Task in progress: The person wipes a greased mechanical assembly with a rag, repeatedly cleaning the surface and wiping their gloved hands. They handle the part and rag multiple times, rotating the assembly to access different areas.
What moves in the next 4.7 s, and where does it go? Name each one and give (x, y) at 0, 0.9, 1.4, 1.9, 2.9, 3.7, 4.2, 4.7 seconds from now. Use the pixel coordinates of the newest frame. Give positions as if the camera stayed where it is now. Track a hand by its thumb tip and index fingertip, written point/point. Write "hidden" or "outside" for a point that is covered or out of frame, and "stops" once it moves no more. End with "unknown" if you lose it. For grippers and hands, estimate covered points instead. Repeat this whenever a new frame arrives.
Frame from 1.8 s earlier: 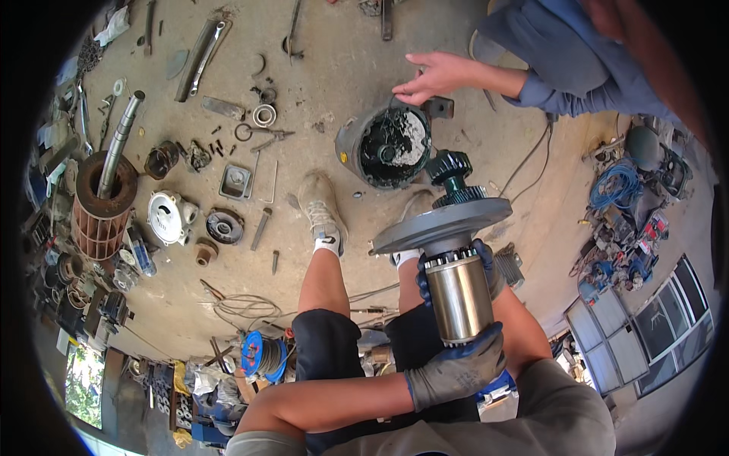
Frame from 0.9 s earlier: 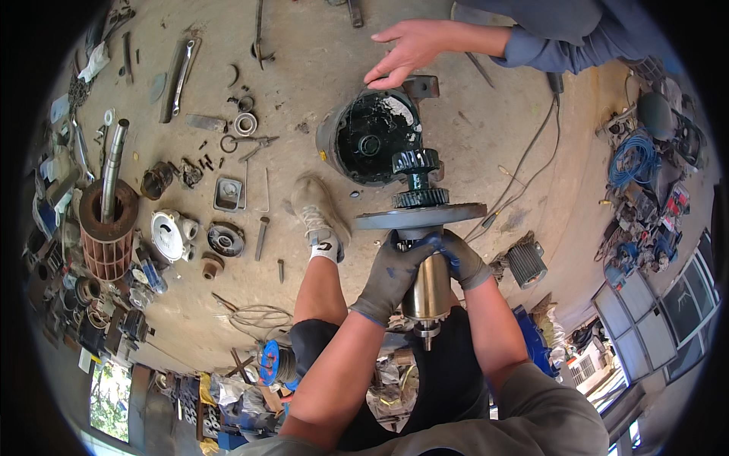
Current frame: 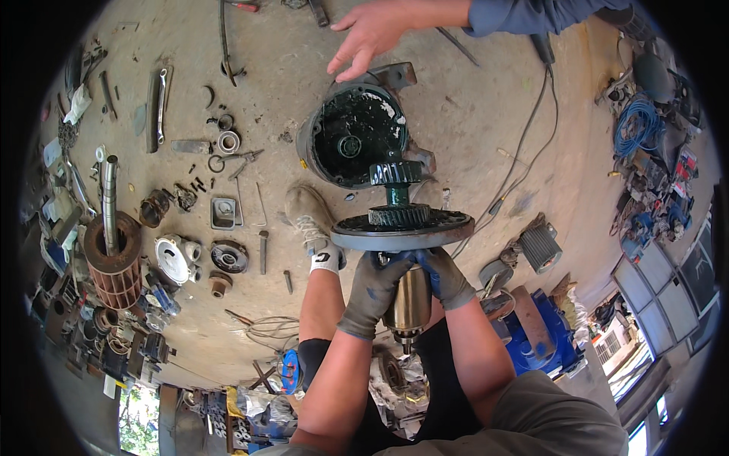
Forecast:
greasy rotor and gear assembly with round flange: (403, 231) (400, 230) (407, 243) (407, 242) (403, 215) (404, 212) (403, 211) (406, 230)
left hand: (411, 260)/(401, 238) (407, 258)/(396, 233) (412, 274)/(402, 245) (409, 270)/(403, 245) (412, 242)/(401, 222) (413, 238)/(401, 220) (411, 238)/(400, 219) (407, 264)/(407, 236)
right hand: (417, 252)/(401, 236) (410, 253)/(396, 244) (410, 274)/(411, 236) (407, 275)/(413, 233) (417, 236)/(399, 233) (416, 233)/(399, 230) (415, 234)/(398, 230) (405, 267)/(406, 228)

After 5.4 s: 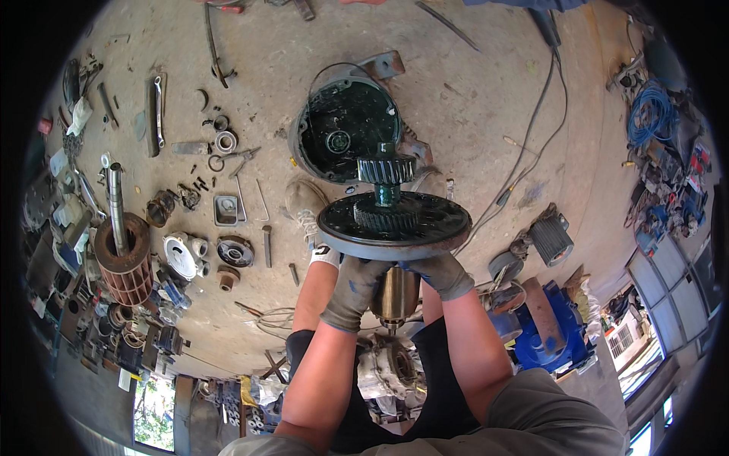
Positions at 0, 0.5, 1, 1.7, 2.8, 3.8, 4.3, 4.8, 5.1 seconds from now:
greasy rotor and gear assembly with round flange: (393, 228) (390, 227) (394, 239) (383, 245) (369, 237) (389, 208) (391, 220) (387, 220) (395, 234)
left hand: (388, 259)/(394, 239) (389, 260)/(389, 238) (385, 260)/(380, 233) (378, 271)/(361, 231) (362, 256)/(352, 220) (393, 229)/(398, 218) (388, 239)/(386, 217) (387, 240)/(380, 203) (384, 250)/(384, 217)
right hand: (398, 266)/(394, 229) (394, 259)/(388, 229) (394, 273)/(400, 225) (394, 272)/(389, 233) (379, 267)/(376, 257) (381, 236)/(381, 216) (378, 253)/(381, 219) (373, 254)/(376, 222) (402, 255)/(390, 228)

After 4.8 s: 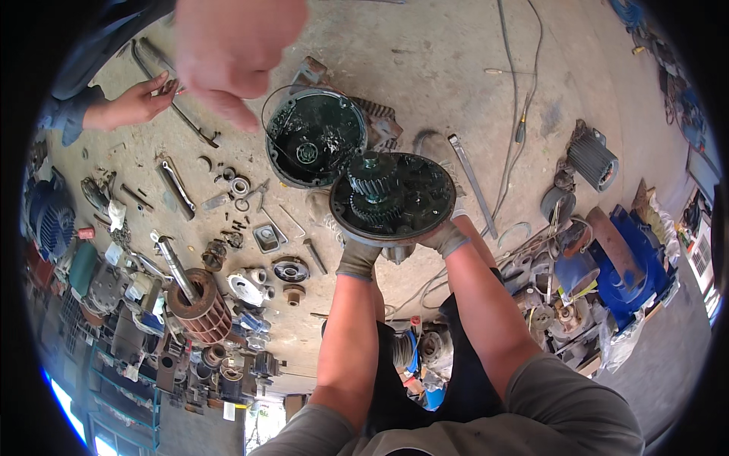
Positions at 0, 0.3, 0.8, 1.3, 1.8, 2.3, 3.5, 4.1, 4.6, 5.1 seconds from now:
greasy rotor and gear assembly with round flange: (392, 199) (402, 216) (409, 209) (427, 204) (429, 179) (414, 171) (409, 170) (411, 169) (435, 157) (429, 157)
left hand: (395, 219)/(377, 187) (393, 230)/(385, 199) (369, 217)/(386, 204) (393, 204)/(406, 189) (395, 181)/(404, 164) (399, 170)/(395, 155) (386, 171)/(396, 151) (387, 171)/(397, 151) (425, 169)/(429, 149) (438, 167)/(424, 148)
right hand: (392, 235)/(385, 205) (409, 230)/(394, 207) (430, 198)/(410, 193) (432, 213)/(421, 194) (440, 175)/(420, 172) (423, 183)/(412, 167) (424, 182)/(413, 163) (429, 181)/(417, 163) (453, 182)/(439, 160) (444, 184)/(428, 163)

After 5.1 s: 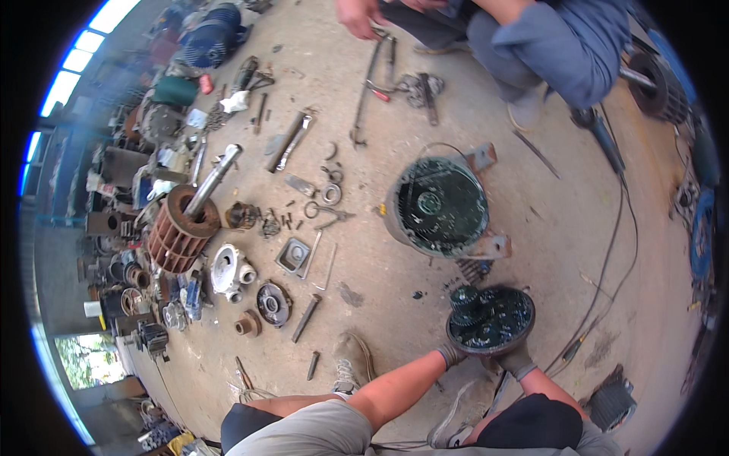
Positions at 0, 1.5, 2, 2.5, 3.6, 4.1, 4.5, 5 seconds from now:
dark brown rag: hidden hidden (159, 309) (159, 309) (159, 309) (163, 372) (166, 371) (217, 410)
left hand: (488, 338)/(489, 313) (300, 372)/(296, 359) outside outside (149, 362)/(161, 359) (150, 368)/(155, 365) (144, 363)/(150, 359) (178, 386)/(187, 381)
right hand: (481, 356)/(482, 327) (577, 352)/(593, 307) (584, 451)/(625, 362) (158, 380)/(162, 343) (134, 352)/(134, 342) (128, 371)/(134, 373) (132, 395)/(140, 392) outside

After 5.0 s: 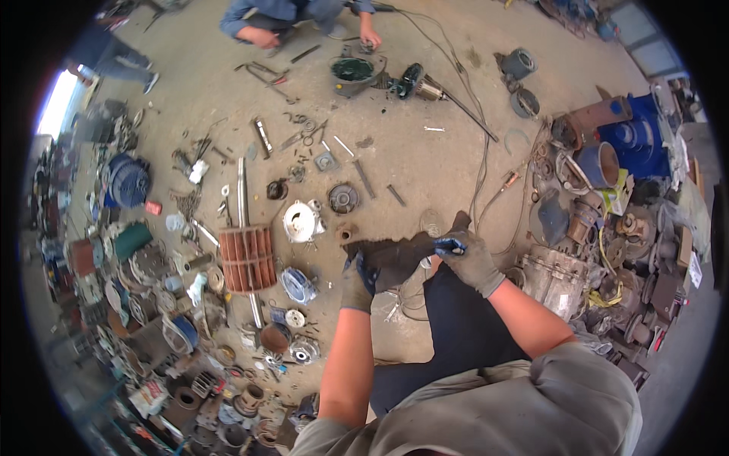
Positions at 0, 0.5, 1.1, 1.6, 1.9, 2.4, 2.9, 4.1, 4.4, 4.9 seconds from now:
greasy rotor and gear assembly with round flange: (413, 82) (413, 82) (413, 82) (413, 89) (413, 94) (411, 102) (415, 100) (416, 92) (421, 96) (418, 118)
dark brown rag: (396, 258) (395, 149) (390, 137) (394, 146) (396, 139) (391, 129) stops
long flat steel bar: (468, 115) (468, 115) (468, 115) (468, 115) (468, 115) (459, 107) (457, 92) stops
left hand: (361, 254)/(361, 246) (360, 167)/(360, 174) (396, 133)/(382, 132) (390, 119)/(383, 115) (380, 113)/(375, 113) (380, 124)/(374, 122) (395, 112)/(404, 111) (398, 109)/(404, 104) (404, 116)/(411, 112) (401, 135)/(404, 128)
right hand: (441, 259)/(439, 246) (407, 193)/(398, 186) (450, 119)/(453, 117) (436, 97)/(426, 80) (438, 95)/(433, 85) (438, 91)/(439, 84) (425, 89)/(420, 90) (403, 68)/(407, 72) (403, 70)/(407, 73) (401, 88)/(405, 94)

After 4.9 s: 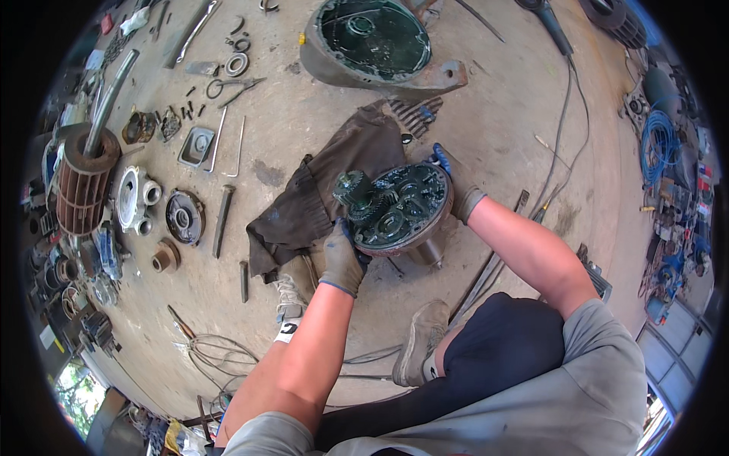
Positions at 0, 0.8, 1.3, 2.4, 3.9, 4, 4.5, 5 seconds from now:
greasy rotor and gear assembly with round flange: (401, 210) (387, 216) (391, 213) (375, 246) (378, 223) (384, 218) (393, 217) (393, 217)
dark brown rag: (322, 186) (314, 190) (320, 193) (345, 183) (357, 173) stops
left hand: (340, 214)/(360, 207) (331, 217)/(348, 212) (332, 215)/(348, 212) (298, 203)/(301, 201) (330, 223)/(329, 155) (334, 220)/(330, 154) (377, 334)/(395, 329) (332, 285)/(344, 281)
right hand: (437, 145)/(429, 161) (384, 142)/(370, 126) (420, 135)/(415, 133) (398, 267)/(407, 207) (426, 162)/(420, 159) (428, 157)/(422, 154) (408, 154)/(410, 150) (493, 256)/(485, 253)

